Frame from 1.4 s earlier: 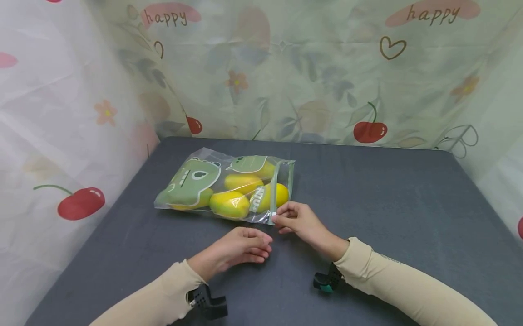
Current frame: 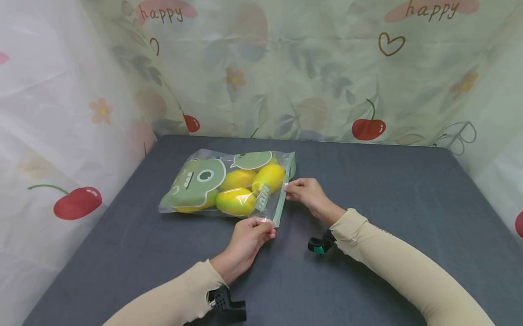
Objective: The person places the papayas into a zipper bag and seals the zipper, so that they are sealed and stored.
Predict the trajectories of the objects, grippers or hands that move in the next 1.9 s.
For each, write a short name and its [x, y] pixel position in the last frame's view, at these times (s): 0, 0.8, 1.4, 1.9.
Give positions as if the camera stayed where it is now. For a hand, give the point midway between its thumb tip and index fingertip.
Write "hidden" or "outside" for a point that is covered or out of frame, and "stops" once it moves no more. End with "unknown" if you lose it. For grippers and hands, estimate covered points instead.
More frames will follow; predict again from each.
clear zipper bag with green cartoon print, filled with papayas: [230, 186] [246, 187] stops
left hand: [274, 223] [283, 232] [286, 247] [259, 208]
right hand: [284, 188] [309, 165] [309, 167] [306, 179]

